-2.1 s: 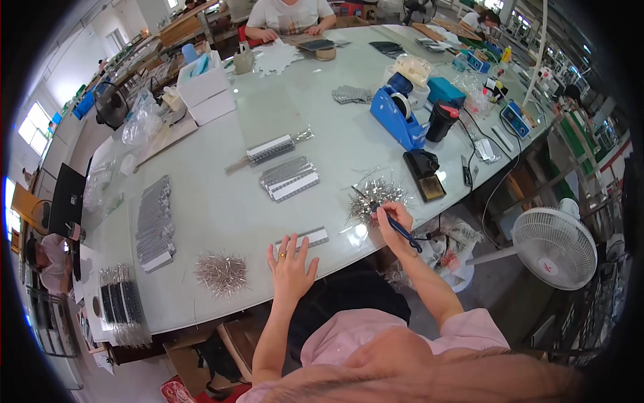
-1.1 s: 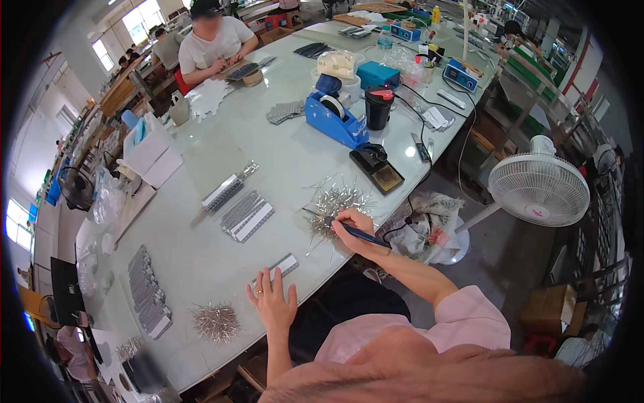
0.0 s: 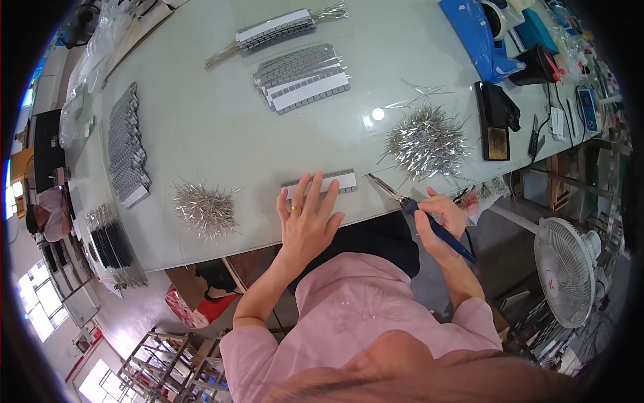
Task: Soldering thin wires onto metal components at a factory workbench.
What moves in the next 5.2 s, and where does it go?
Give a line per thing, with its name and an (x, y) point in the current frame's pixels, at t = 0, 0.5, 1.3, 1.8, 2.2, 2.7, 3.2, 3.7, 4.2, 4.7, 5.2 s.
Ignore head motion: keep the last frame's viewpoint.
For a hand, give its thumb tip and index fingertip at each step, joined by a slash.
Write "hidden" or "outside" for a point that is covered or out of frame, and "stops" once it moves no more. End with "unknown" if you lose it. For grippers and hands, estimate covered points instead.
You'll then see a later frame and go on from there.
blue soldering iron: (420, 214) (415, 213) (408, 215) (413, 214) (416, 214) (340, 226) (328, 223) (352, 212) (430, 191) (444, 164) (436, 163)
gray and white strip: (319, 184) (323, 183) (321, 183) (324, 184) (324, 184) (324, 184) (324, 184) (324, 184) (321, 200) (299, 97) (277, 24)
left hand: (337, 213)/(335, 184) (338, 211)/(339, 182) (338, 210)/(339, 182) (268, 206)/(242, 185) (295, 222)/(274, 194) (302, 221)/(282, 193) (302, 221)/(282, 192) (327, 244)/(322, 229) (336, 223)/(326, 194) (281, 118)/(287, 104) (276, 34)/(278, 20)
right hand: (415, 211)/(420, 207) (409, 212)/(417, 207) (402, 213)/(409, 211) (412, 207)/(416, 211) (418, 209)/(420, 211) (337, 226)/(340, 223) (324, 225)/(326, 221) (346, 210)/(351, 207) (427, 186)/(432, 185) (444, 158)/(447, 155) (435, 161)/(437, 157)

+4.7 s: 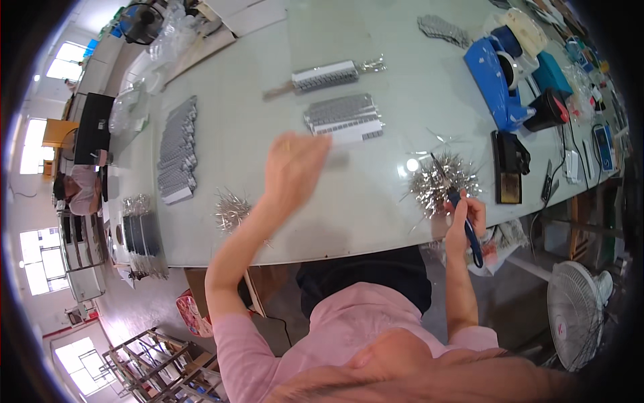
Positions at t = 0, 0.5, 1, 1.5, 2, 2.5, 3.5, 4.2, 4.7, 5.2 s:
blue soldering iron: (459, 207) (453, 205) (453, 207) (451, 208) (471, 229) (442, 246) (424, 244) (412, 245) (357, 240) (341, 236)
gray and white strip: (337, 137) (324, 70) stops
gray and white strip: (347, 133) (347, 133) (346, 133) (347, 209) stops
left hand: (321, 153)/(327, 142) (322, 80)/(324, 67) (349, 164)/(350, 137) (346, 246)/(347, 215) (400, 252)/(406, 221) (348, 242)/(358, 214) (354, 245)/(362, 217) (298, 232)/(279, 209) (322, 239)/(310, 213) (325, 239)/(312, 212)
right hand: (459, 201)/(462, 198) (451, 203)/(453, 200) (449, 203)/(452, 201) (450, 201)/(453, 201) (472, 224)/(474, 220) (439, 241)/(442, 241) (420, 243)/(426, 242) (416, 243)/(421, 238) (368, 237)/(372, 235) (352, 235)/(357, 231)

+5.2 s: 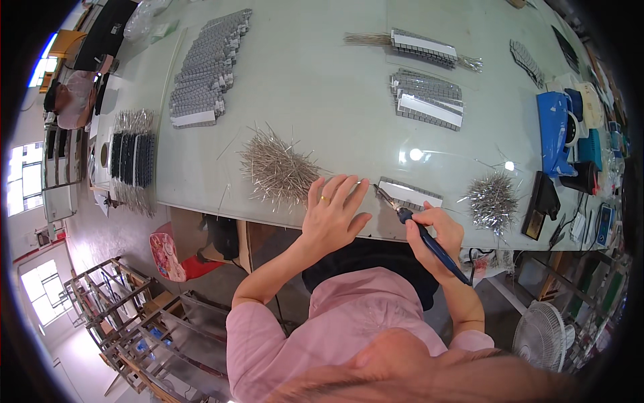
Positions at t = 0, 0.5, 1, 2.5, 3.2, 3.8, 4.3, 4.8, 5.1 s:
blue soldering iron: (415, 224) (416, 220) (474, 224) (485, 237) (542, 225) (548, 225) stops
gray and white strip: (410, 194) (410, 194) (409, 196) (414, 43) (418, 45) (422, 45) (426, 42) (430, 37) (429, 36)
left hand: (367, 215)/(365, 182) (356, 221)/(355, 191) (406, 238)/(411, 195) (408, 45)/(415, 37) (402, 60)/(412, 28) (402, 57)/(411, 23) (406, 53)/(416, 24) (410, 47)/(419, 22) (409, 49)/(418, 18)
right hand: (409, 221)/(417, 220) (411, 217)/(419, 217) (481, 218)/(481, 217) (502, 229)/(500, 230) (547, 217)/(532, 222) (440, 69)/(433, 34) (447, 68)/(435, 37) (450, 60)/(439, 31) (449, 57)/(436, 27)

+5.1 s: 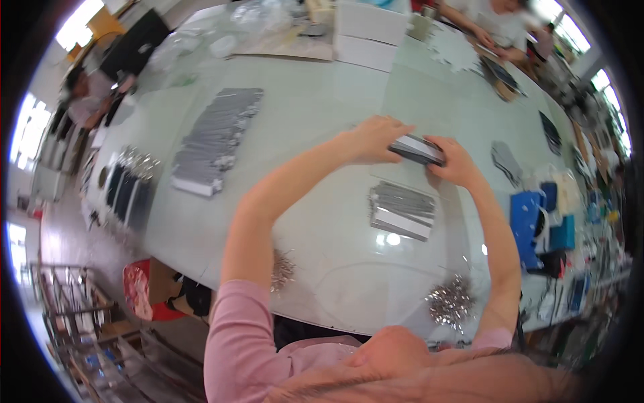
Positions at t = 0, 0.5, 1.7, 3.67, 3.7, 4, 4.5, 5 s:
stack of strips with wire leads: (417, 151) (421, 150) (413, 147) (406, 154) (405, 153) (406, 153) (403, 152) (409, 152)
white tape roll: (223, 46) (223, 46) (223, 46) (256, 37) (268, 40) (422, 91) (422, 106) (424, 118)
left hand: (398, 158)/(412, 127) (400, 156)/(413, 128) (376, 152)/(383, 118) (246, 36)/(243, 35) (257, 41)/(255, 37) (417, 89)/(415, 89) (417, 117)/(414, 113) (415, 126)/(418, 127)
right hand: (434, 166)/(427, 136) (436, 167)/(429, 137) (426, 167)/(423, 132) (419, 172)/(414, 134) (416, 170)/(411, 133) (416, 169)/(414, 135) (416, 169)/(410, 137) (420, 168)/(427, 147)

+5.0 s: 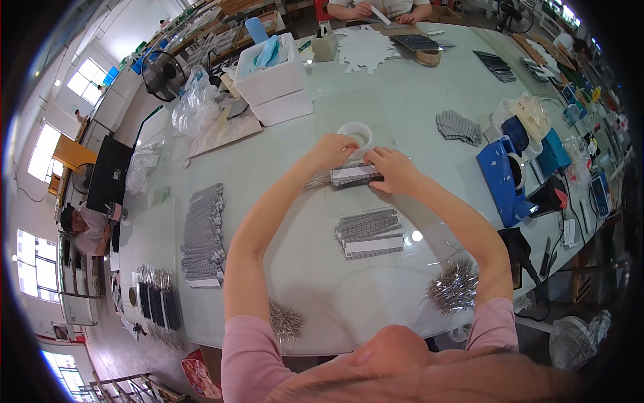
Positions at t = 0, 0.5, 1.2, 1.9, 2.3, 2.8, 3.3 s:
gray and white strip: (374, 246) (374, 246) (374, 246) (374, 246) (374, 246) (374, 251) (376, 269)
left hand: (353, 149)/(356, 147) (354, 156)/(357, 152) (353, 156)/(359, 154) (353, 223)/(362, 205) (376, 268)/(375, 240) (385, 247)/(377, 220) (378, 274)/(387, 258)
right hand: (374, 184)/(369, 164) (375, 183)/(371, 160) (376, 180)/(371, 156) (413, 203)/(421, 179) (512, 274)/(515, 272) (532, 258)/(544, 248) (540, 262)/(545, 251)

